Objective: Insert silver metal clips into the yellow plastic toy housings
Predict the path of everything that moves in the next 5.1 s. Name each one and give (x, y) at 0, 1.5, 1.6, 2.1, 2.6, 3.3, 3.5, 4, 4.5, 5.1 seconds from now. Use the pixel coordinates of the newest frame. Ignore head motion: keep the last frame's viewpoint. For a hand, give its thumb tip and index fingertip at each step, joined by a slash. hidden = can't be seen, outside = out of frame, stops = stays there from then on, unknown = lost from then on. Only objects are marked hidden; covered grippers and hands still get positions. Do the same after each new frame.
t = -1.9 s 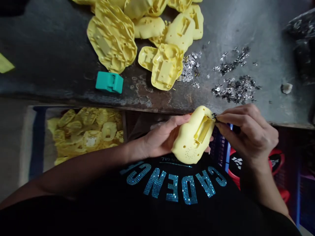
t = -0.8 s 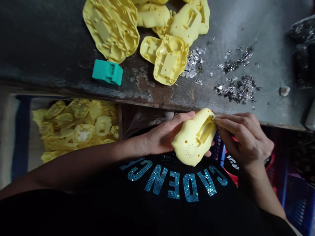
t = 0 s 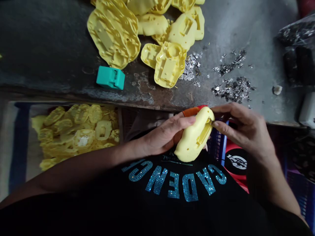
yellow plastic toy housing: (195, 134) (194, 139) (193, 139) (195, 139) (200, 132) (178, 109) (171, 102) (160, 102) (169, 103) (168, 104)
left hand: (198, 115)/(210, 114) (201, 117)/(214, 120) (200, 118)/(213, 118) (204, 121)/(208, 117) (207, 138)/(210, 123) unknown
right hand: (212, 126)/(209, 114) (207, 127)/(205, 115) (205, 126)/(205, 115) (208, 127)/(205, 118) (211, 125)/(214, 117) (189, 110)/(188, 110) (203, 86)/(201, 86) (223, 76)/(218, 73) (216, 99)/(212, 95) (224, 99)/(222, 99)

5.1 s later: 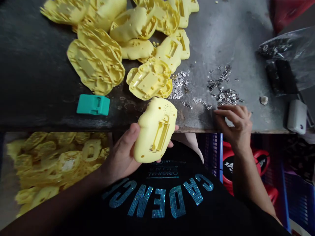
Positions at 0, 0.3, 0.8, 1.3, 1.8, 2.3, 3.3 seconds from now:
left hand: (130, 118)/(168, 118) (136, 113)/(174, 116) (138, 117)/(173, 117) (142, 117)/(164, 113) (133, 119)/(162, 114) (129, 123)/(163, 116) (135, 125)/(166, 114)
right hand: (215, 114)/(212, 114) (214, 109)/(212, 107) (221, 94)/(216, 91) (218, 90)/(210, 89) (210, 86)/(204, 81) (216, 105)/(211, 101) (232, 109)/(228, 107)

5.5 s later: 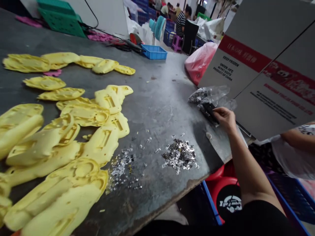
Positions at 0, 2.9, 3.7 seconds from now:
clear plastic bag of metal clips: (214, 100) (268, 93) hidden
right hand: (210, 114)/(208, 113) (271, 88)/(266, 87) (217, 139)/(214, 133)

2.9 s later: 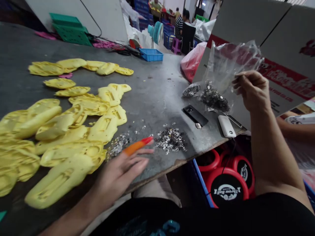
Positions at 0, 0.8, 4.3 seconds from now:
clear plastic bag of metal clips: (227, 79) (150, 116) (79, 160)
left hand: (145, 157)/(146, 142) (132, 179)/(134, 172) unknown
right hand: (237, 76)/(237, 77) (184, 115)/(187, 114) (137, 139)/(143, 138)

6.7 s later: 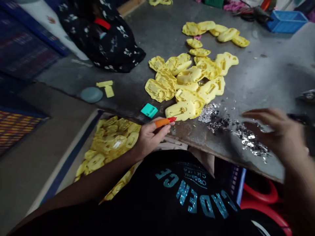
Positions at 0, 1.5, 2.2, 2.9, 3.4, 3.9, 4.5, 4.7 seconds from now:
yellow plastic toy housing: (181, 110) (199, 157) (189, 153) (185, 145) (190, 148) (194, 154) (198, 160) (200, 160)
silver metal clip: hidden hidden hidden (218, 145) (219, 142) (210, 156) (208, 161) (209, 161)
left hand: (170, 126)/(173, 122) (181, 145)/(199, 133) (190, 140)/(206, 152) (189, 131)/(203, 139) (191, 133)/(205, 142) (196, 138)/(213, 144) (204, 143)/(216, 149) (204, 144)/(215, 148)
right hand: (229, 123)/(223, 118) (202, 173)/(215, 147) (218, 143)/(217, 139) (226, 154)/(219, 149) (220, 145)/(217, 143) (211, 159)/(210, 159) (211, 164)/(203, 163) (211, 165)/(204, 164)

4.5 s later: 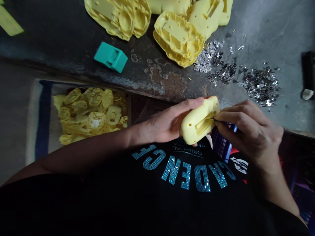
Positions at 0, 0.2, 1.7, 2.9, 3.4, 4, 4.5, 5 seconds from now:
yellow plastic toy housing: (200, 121) (202, 120) (202, 120) (205, 124) (205, 123) (203, 123) (206, 126) (208, 127)
left hand: (207, 97)/(221, 105) (207, 98)/(220, 102) (206, 105)/(216, 109) (208, 109)/(220, 113) (204, 107)/(217, 114) (201, 105)/(219, 113) (207, 116)/(214, 114) (209, 118)/(216, 116)
right hand: (216, 122)/(208, 121) (216, 124)/(208, 123) (213, 122)/(212, 121) (217, 122)/(222, 124) (218, 130)/(212, 120) (223, 128)/(218, 119) (216, 125)/(218, 128) (219, 125)/(220, 129)

